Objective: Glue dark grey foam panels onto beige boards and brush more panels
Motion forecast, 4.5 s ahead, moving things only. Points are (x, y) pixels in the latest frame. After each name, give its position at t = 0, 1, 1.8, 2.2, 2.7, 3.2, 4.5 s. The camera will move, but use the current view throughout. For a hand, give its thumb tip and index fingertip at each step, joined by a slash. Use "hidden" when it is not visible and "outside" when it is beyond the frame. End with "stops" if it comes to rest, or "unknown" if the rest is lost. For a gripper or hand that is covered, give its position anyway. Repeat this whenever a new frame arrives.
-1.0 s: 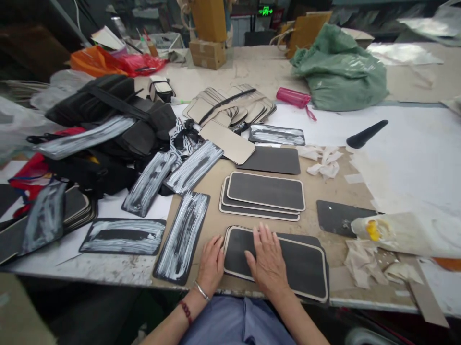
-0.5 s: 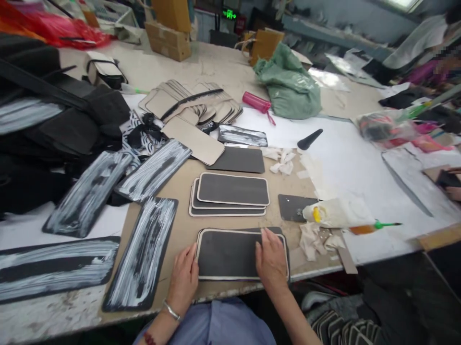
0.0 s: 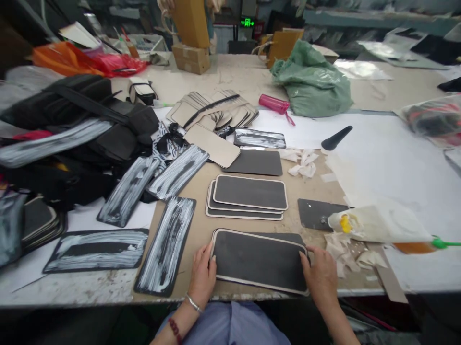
dark grey foam panel on beige board: (259, 261) (280, 264) (300, 252) (287, 252) (254, 247) (247, 229) (250, 197)
left hand: (211, 257)/(213, 243) (207, 258)/(212, 244) (236, 287)/(247, 280) (206, 240)/(219, 234) (208, 234)/(212, 230) (213, 218)/(213, 215) (241, 200)/(236, 184)

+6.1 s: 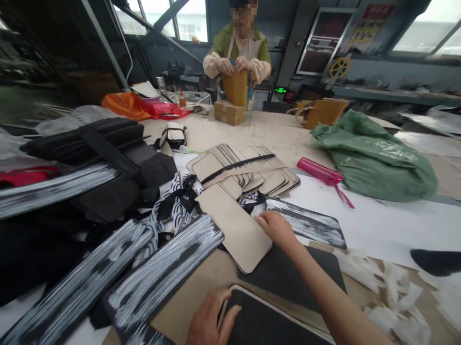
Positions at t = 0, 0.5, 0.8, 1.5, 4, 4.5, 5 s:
dark grey foam panel on beige board: (270, 324) outside stops
beige board: (235, 227) (241, 227) (273, 277) (273, 282) (270, 303) stops
glue-coated dark grey foam panel: (306, 223) (306, 223) (306, 223) (306, 223) (310, 214) (364, 329) hidden
left hand: (234, 299)/(233, 286) (238, 275)/(239, 262) (244, 310)/(248, 295) (264, 337)/(264, 307) unknown
right hand: (258, 218)/(262, 222) (264, 217)/(265, 217) (300, 258)/(299, 261) (305, 288)/(308, 282) (321, 231)/(320, 233) unknown

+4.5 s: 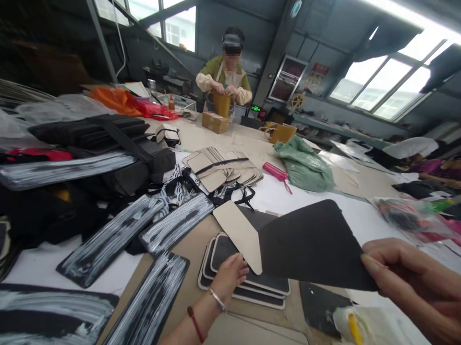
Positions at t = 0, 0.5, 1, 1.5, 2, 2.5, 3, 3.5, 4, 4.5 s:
glue-coated dark grey foam panel: (278, 225) (312, 315) outside outside outside outside outside outside outside outside
left hand: (244, 254)/(244, 258) (233, 294)/(227, 295) outside outside outside outside outside outside outside outside

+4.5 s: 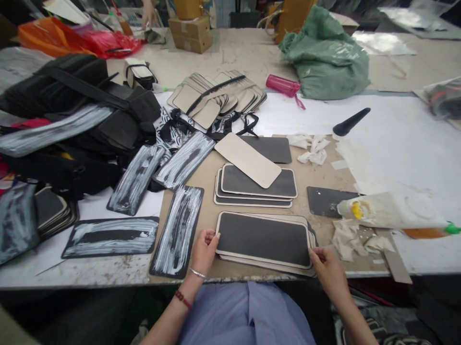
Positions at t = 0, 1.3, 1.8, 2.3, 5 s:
beige board: (248, 160) (248, 160) (248, 160) (248, 160) (268, 141)
glue-coated dark grey foam panel: (263, 239) (258, 240) (261, 240) (259, 238) (318, 213)
left hand: (220, 234)/(215, 234) (222, 238)/(216, 239) (214, 237)/(210, 234) (255, 234)/(254, 215) (272, 190)/(271, 185)
right hand: (309, 250)/(311, 254) (309, 251)/(310, 255) (309, 244)/(309, 243) (262, 235)/(266, 216) (307, 158)/(300, 157)

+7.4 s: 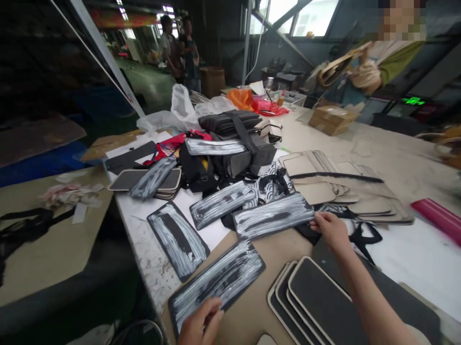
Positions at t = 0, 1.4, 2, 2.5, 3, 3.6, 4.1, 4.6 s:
glue-coated dark grey foam panel: (274, 217) hidden hidden hidden outside outside outside outside
left hand: (225, 305)/(228, 301) outside unknown
right hand: (316, 215)/(316, 219) (311, 327)/(296, 292) unknown

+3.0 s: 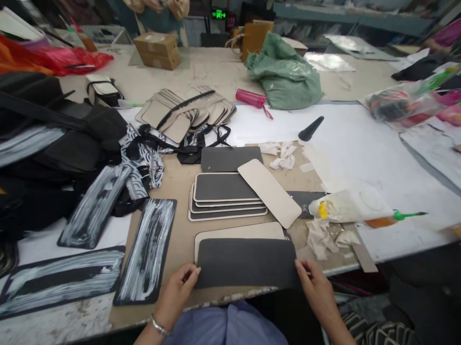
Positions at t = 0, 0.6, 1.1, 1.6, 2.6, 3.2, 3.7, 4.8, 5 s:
glue-coated dark grey foam panel: (246, 263) (241, 250) (241, 251) (239, 253) (240, 251) (239, 251) stops
left hand: (202, 268)/(195, 282) (201, 260)/(197, 272) (197, 262)/(195, 274) (197, 263)/(195, 273) (196, 263)/(194, 273) (196, 263)/(192, 274) (228, 255)/(229, 236) (236, 252)/(235, 230) (237, 252)/(235, 231)
right hand: (296, 262)/(296, 268) (284, 240)/(285, 246) (282, 241)/(285, 246) (282, 241)/(283, 246) (280, 241)/(283, 246) (279, 241)/(281, 247) (280, 241)/(281, 247) (279, 242)/(283, 244) (280, 240)/(291, 242)

